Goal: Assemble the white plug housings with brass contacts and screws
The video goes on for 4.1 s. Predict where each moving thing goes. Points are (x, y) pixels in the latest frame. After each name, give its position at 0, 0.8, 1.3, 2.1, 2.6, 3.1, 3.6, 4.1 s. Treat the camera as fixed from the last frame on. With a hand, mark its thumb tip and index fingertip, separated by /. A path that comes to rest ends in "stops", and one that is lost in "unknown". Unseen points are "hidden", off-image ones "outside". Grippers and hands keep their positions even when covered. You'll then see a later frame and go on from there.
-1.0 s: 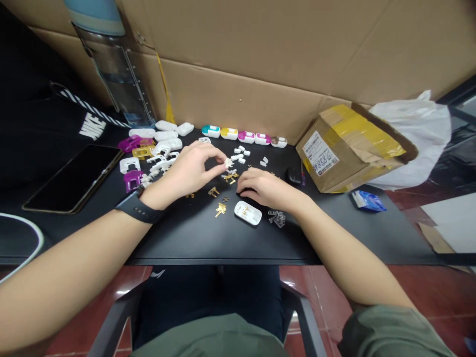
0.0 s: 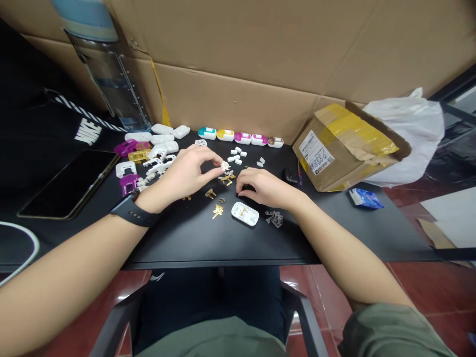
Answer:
small white plastic contact holder: (225, 166) (231, 175) (230, 174) (222, 158) (215, 146) (217, 147) (218, 148) (220, 154)
brass two-pin prong piece: (210, 194) (210, 194) (210, 194) (210, 194) (210, 194) (211, 194) (216, 190) (232, 185)
left hand: (225, 168)/(221, 169) (235, 182)/(230, 178) (236, 180)/(231, 178) (228, 164)/(224, 163) (220, 151)/(215, 151) (219, 153)/(217, 152) (219, 154)/(217, 152) (223, 160)/(217, 160)
right hand: (240, 192)/(239, 196) (241, 170)/(237, 178) (241, 175)/(231, 179) (265, 160)/(255, 162) (226, 196)/(214, 191) (202, 201)/(204, 191) (213, 192)/(206, 193) (231, 191)/(222, 186)

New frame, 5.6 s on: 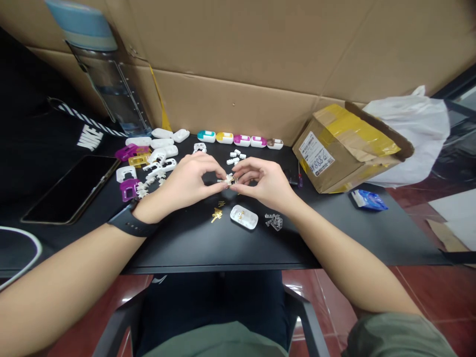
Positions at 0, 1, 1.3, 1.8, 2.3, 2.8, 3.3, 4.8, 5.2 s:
left hand: (228, 183)/(223, 182) (224, 184)/(225, 184) (225, 183)/(224, 184) (227, 183)/(224, 184) (234, 178)/(228, 179) (235, 181)/(229, 180) (230, 173)/(226, 165) (232, 176)/(231, 176) (234, 179)/(233, 178)
right hand: (229, 190)/(234, 174) (228, 191)/(230, 180) (228, 192)/(236, 181) (225, 190)/(232, 183) (232, 181)/(226, 171) (235, 180)/(226, 171) (235, 178)/(232, 173) (233, 180)/(229, 173) (231, 190)/(227, 175)

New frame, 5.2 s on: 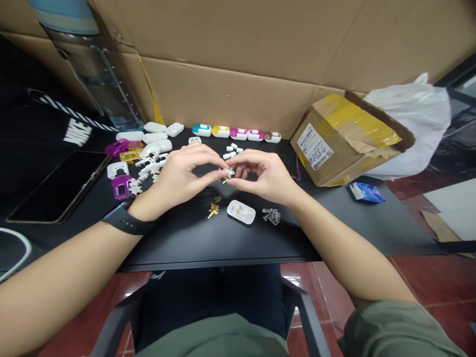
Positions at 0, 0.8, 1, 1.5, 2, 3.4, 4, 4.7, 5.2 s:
small white plastic contact holder: (230, 173) (250, 183) (238, 169) (216, 156) (215, 159) (223, 166) (224, 163) (232, 162) (234, 162)
small white plastic cover: hidden hidden hidden hidden (233, 167) (228, 163) (225, 160) (233, 159) (234, 157)
left hand: (230, 174)/(229, 172) (238, 219)/(242, 198) (237, 187)/(236, 160) (223, 164)/(216, 153) (221, 164)/(217, 155) (230, 173)/(222, 150) (231, 172)/(220, 150) (227, 185)/(223, 149) (233, 176)/(228, 156)
right hand: (226, 184)/(223, 170) (253, 182)/(249, 184) (241, 167)/(240, 166) (246, 160)/(236, 157) (236, 167)/(232, 170) (226, 167)/(228, 163) (225, 174)/(221, 162) (231, 167)/(228, 160) (231, 168)/(228, 157)

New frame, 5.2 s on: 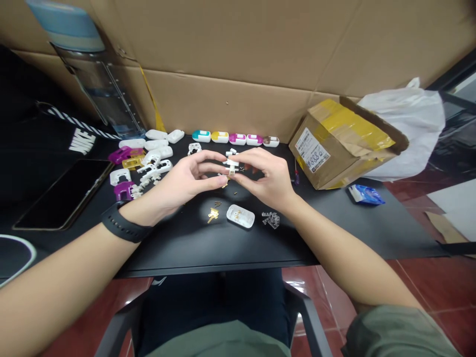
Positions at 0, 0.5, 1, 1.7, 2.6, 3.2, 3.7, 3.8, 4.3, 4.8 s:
small white plastic contact holder: (232, 168) (226, 171) (225, 174) (248, 161) (238, 178) (237, 178) (236, 177) (236, 175) (235, 174) (239, 177)
white oval plug housing: (240, 216) (240, 216) (240, 216) (240, 213) (232, 181) (233, 181) (232, 179) (233, 178) (231, 176) (235, 177)
small white plastic cover: (232, 163) (227, 171) (226, 174) (249, 158) (240, 176) (239, 175) (238, 174) (238, 172) (237, 171) (240, 174)
left hand: (231, 181)/(226, 161) (230, 178)/(221, 154) (229, 179)/(220, 154) (235, 219)/(238, 201) (229, 190)/(226, 166) (230, 189)/(226, 164) (229, 187)/(224, 162) (229, 186)/(223, 161) (229, 184)/(221, 159) (230, 186)/(224, 163)
right hand: (229, 173)/(226, 163) (228, 177)/(223, 171) (225, 178)/(226, 169) (246, 163)/(241, 155) (239, 178)/(235, 178) (237, 179)/(231, 178) (235, 179)/(230, 174) (235, 178)/(230, 173) (234, 177)/(232, 173) (234, 188)/(231, 165)

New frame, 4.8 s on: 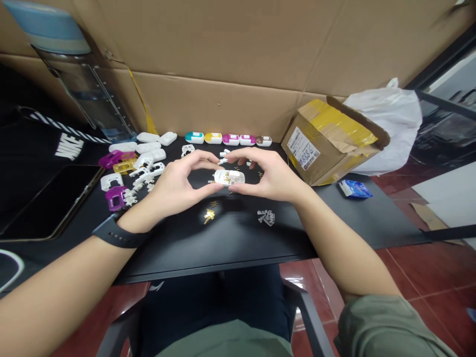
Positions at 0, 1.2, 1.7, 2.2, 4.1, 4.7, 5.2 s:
white oval plug housing: (229, 178) (237, 210) stops
purple-handled screwdriver: (289, 171) (289, 171) (289, 171) (289, 171) (289, 171) (292, 180) (291, 180)
left hand: (225, 187)/(219, 164) (218, 191)/(221, 191) (213, 181)/(215, 182) (215, 184)/(215, 183) unknown

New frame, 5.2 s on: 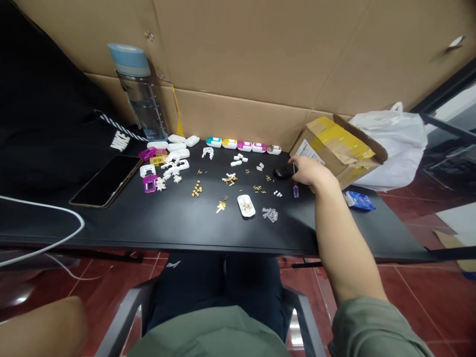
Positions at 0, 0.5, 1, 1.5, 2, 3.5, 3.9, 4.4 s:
purple-handled screwdriver: (295, 183) (277, 166) (249, 167) (237, 165) (247, 153) (251, 156) stops
right hand: (296, 178)/(289, 163) (278, 157)/(271, 152) (255, 158)/(250, 152) (247, 172)/(243, 170) (254, 162)/(251, 159) (250, 164)/(257, 153) stops

